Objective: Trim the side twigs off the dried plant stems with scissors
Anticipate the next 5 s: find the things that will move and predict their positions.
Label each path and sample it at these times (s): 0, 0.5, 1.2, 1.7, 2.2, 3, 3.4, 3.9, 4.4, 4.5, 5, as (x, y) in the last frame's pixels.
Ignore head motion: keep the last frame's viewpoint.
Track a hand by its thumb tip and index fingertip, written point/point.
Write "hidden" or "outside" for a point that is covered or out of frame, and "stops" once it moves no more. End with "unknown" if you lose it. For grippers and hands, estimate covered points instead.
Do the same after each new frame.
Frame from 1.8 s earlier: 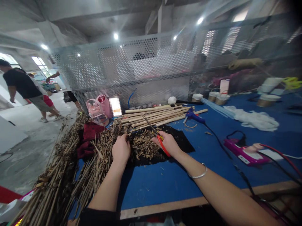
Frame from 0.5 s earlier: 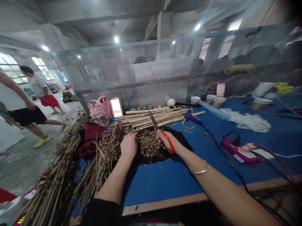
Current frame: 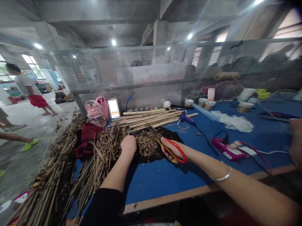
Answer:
red and yellow scissors: (164, 141) (162, 149) (164, 147) (164, 148) (164, 148) (168, 139) (160, 126) (163, 131) (154, 139) (154, 139) (159, 136)
thin dried plant sprig: hidden hidden hidden hidden hidden hidden hidden (139, 136) (136, 134) (136, 134) (145, 131)
left hand: (133, 139)/(133, 141) (139, 137)/(140, 137) (142, 138)/(142, 136) (145, 139)/(138, 139) (143, 142)/(143, 139) (130, 139)/(130, 140) (129, 142)/(128, 138) (144, 136)/(141, 139) (140, 133)/(136, 136) (141, 134)/(137, 136) (152, 141)/(150, 141)
right hand: (161, 137)/(165, 152) (157, 143)/(166, 160) (160, 140)/(166, 157) (160, 141)/(167, 158) (153, 141)/(163, 153) (166, 133)/(171, 148) (162, 124)/(158, 134) (155, 136)/(158, 139) (150, 144)/(153, 144) (149, 144)/(153, 144) (152, 141)/(154, 140)

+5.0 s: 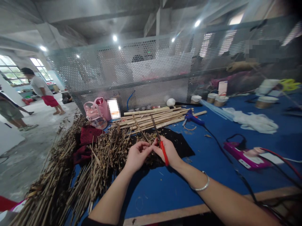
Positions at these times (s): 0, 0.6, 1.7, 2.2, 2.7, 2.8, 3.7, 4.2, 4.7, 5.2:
red and yellow scissors: (160, 141) (161, 138) (165, 134) (167, 135) (166, 137) (165, 137) (179, 126) (175, 129) (165, 135) (158, 143)
thin dried plant sprig: (144, 136) (141, 138) (138, 137) (137, 138) (137, 138) (137, 138) hidden hidden hidden hidden
dried plant stem with side twigs: hidden hidden hidden hidden hidden hidden hidden hidden (145, 144) (156, 159)
left hand: (152, 147)/(150, 146) (140, 139)/(136, 133) (133, 136)/(135, 134) (138, 138)/(138, 138) (137, 137)/(136, 136) (137, 137)/(137, 138) (143, 144)/(140, 137) (147, 155)/(147, 143) (139, 138)/(141, 136) (154, 147)/(152, 148)
right hand: (152, 146)/(155, 145) (152, 150)/(155, 147) (161, 150)/(162, 145) (165, 150)/(165, 145) (166, 152)/(165, 147) (167, 153)/(165, 147) (178, 141)/(178, 136) (171, 142)/(172, 137) (159, 148)/(162, 144) (152, 151)/(157, 148)

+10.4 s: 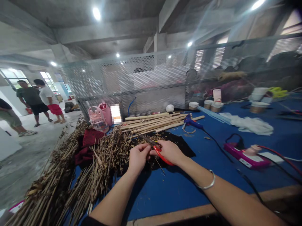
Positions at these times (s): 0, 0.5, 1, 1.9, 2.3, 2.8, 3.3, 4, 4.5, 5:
dried plant stem with side twigs: (153, 155) (152, 155) (150, 153) (149, 152) (150, 152) (150, 151) (150, 151) stops

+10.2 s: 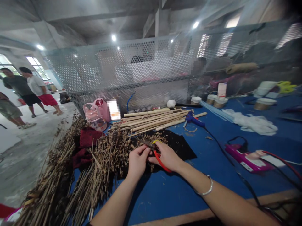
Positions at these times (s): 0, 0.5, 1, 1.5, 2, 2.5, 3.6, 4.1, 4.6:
dried plant stem with side twigs: (148, 153) (148, 151) (147, 151) (147, 152) (146, 151) (144, 149) stops
left hand: (150, 148)/(153, 148) (149, 147)/(150, 145) (148, 147)/(151, 146) (148, 147)/(149, 145) (147, 147)/(148, 149) (144, 145)/(146, 145) (143, 144)/(145, 146) (145, 143)/(147, 142) (143, 144)/(143, 145)
right hand: (150, 158)/(154, 150) (151, 156)/(154, 152) (149, 158)/(154, 150) (149, 157)/(155, 152) (148, 157)/(154, 150) (146, 155)/(153, 150) (146, 156)/(151, 148) (147, 152)/(153, 149) (145, 157)/(152, 149)

